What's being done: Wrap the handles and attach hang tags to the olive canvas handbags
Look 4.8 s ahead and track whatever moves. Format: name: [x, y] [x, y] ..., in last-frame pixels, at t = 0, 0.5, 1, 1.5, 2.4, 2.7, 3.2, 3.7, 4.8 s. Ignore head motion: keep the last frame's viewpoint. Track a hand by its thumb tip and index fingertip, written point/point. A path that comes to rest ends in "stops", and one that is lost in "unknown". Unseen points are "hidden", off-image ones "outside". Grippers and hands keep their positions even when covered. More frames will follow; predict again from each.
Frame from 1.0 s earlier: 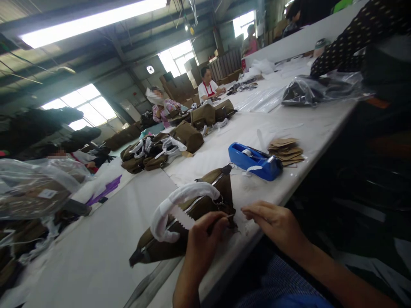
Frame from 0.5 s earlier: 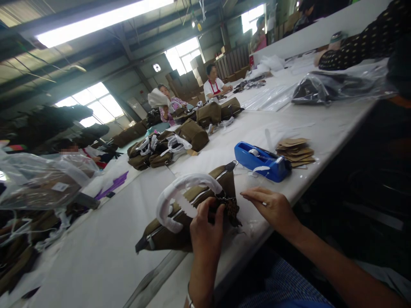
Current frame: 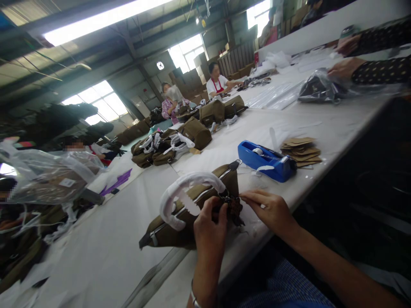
left hand: [224, 204]/[221, 199] [230, 205]/[227, 202] [231, 201]/[229, 201] [223, 200]/[222, 193] [224, 201]/[222, 194] [223, 201]/[222, 193] [224, 200]/[223, 194] [224, 202]/[223, 194] [227, 205]/[228, 195]
right hand: [245, 200]/[239, 197] [242, 199]/[236, 196] [238, 199]/[230, 197] [243, 195]/[238, 194] [243, 195]/[237, 195] [243, 197]/[238, 197] [240, 198]/[235, 198] [232, 195]/[229, 194] [229, 201]/[227, 195]

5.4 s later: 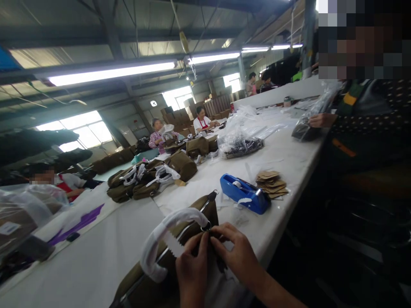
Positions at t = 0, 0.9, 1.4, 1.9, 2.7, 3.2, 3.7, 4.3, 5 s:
olive canvas handbag with white-wrapped handles: [173, 261] [188, 235] [182, 236] [177, 237] [171, 244] [166, 249] [166, 253] [163, 262] [166, 265]
left hand: [208, 235]/[208, 235] [192, 230]/[193, 233] unknown
right hand: [212, 238]/[208, 234] [228, 232]/[228, 234] [212, 242]/[211, 241] [209, 242]/[210, 242] [212, 242]/[210, 242] [210, 243]/[209, 242] [209, 243]/[209, 243] [211, 245]/[208, 246] [213, 238]/[216, 233]

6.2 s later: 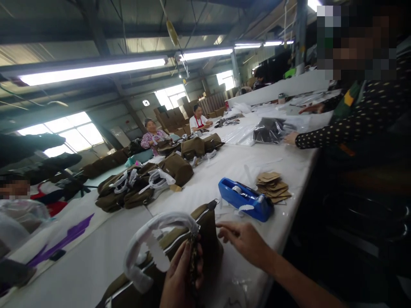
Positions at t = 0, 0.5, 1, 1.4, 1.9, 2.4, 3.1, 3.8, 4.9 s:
olive canvas handbag with white-wrapped handles: [172, 258] [168, 266] [165, 275] [162, 281] [161, 284] [160, 283] [163, 283] [166, 276] [166, 276]
white wrapping sheet: hidden [249, 170] [239, 143] [264, 303] outside outside [218, 298] [222, 296] [221, 294]
right hand: [223, 224]/[218, 220] [251, 166]/[256, 164] [244, 142]/[247, 142] [239, 256]/[240, 255] [256, 270]/[248, 226] [257, 269]/[250, 257] [214, 256]/[218, 274] [206, 262]/[201, 252] [228, 250]/[218, 253]

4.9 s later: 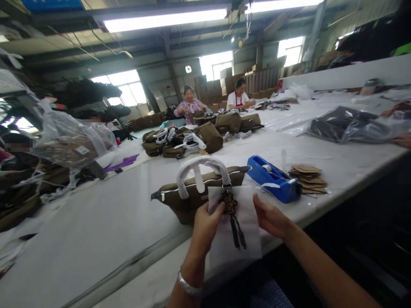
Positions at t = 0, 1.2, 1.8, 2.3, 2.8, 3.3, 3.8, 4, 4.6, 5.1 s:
white wrapping sheet: [234, 222] [226, 200] [225, 199] [220, 239] [222, 233] [221, 231] [222, 228] [222, 229] [218, 231] [220, 232]
left hand: [225, 204]/[224, 201] [220, 208]/[214, 192] [237, 209]/[217, 190] [217, 210]/[225, 213] [223, 208]/[225, 207] [224, 208]/[225, 208] [223, 208]/[224, 206] [223, 208]/[224, 206] [221, 210]/[224, 209] [220, 211]/[225, 210]
right hand: [249, 198]/[237, 200] [224, 201]/[230, 213] [222, 204]/[225, 213] [224, 201]/[232, 216] [265, 179]/[264, 181] [283, 172]/[284, 174] [293, 187]/[295, 193] [297, 193]/[297, 198] [224, 208]/[225, 212] [223, 199]/[236, 211]

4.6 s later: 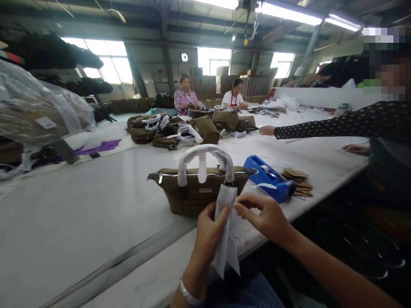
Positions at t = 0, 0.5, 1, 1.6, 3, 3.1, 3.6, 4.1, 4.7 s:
left hand: [230, 207]/[229, 205] [230, 207]/[231, 207] [235, 206]/[234, 204] [239, 205]/[236, 206] [227, 234]/[225, 229] [226, 234]/[224, 229] [226, 234]/[224, 229] [232, 240]/[229, 233] [230, 243]/[223, 229]
right hand: [236, 205]/[236, 209] [231, 195]/[242, 208] [242, 201]/[229, 197] [236, 239]/[236, 234] [282, 173]/[281, 177] [288, 174]/[286, 176] [292, 185]/[291, 192] [238, 237]/[239, 250] [244, 228]/[244, 240]

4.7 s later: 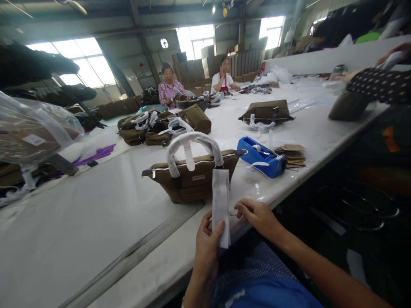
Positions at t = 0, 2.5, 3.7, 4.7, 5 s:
olive canvas handbag with white-wrapped handles: [193, 179] [193, 179] [217, 182] [216, 180] [215, 179]
white wrapping sheet: [221, 207] [254, 194] stops
brown kraft hang tag: hidden [317, 117] [268, 230] [219, 197] [217, 190]
left hand: [223, 220]/[219, 210] [243, 190]/[241, 179] [185, 175]/[192, 171] [170, 175]/[167, 174] [183, 175]/[183, 175]
right hand: [236, 205]/[239, 216] [311, 114]/[305, 108] [230, 176]/[228, 181] [215, 190]/[210, 175] [214, 185]/[209, 178]

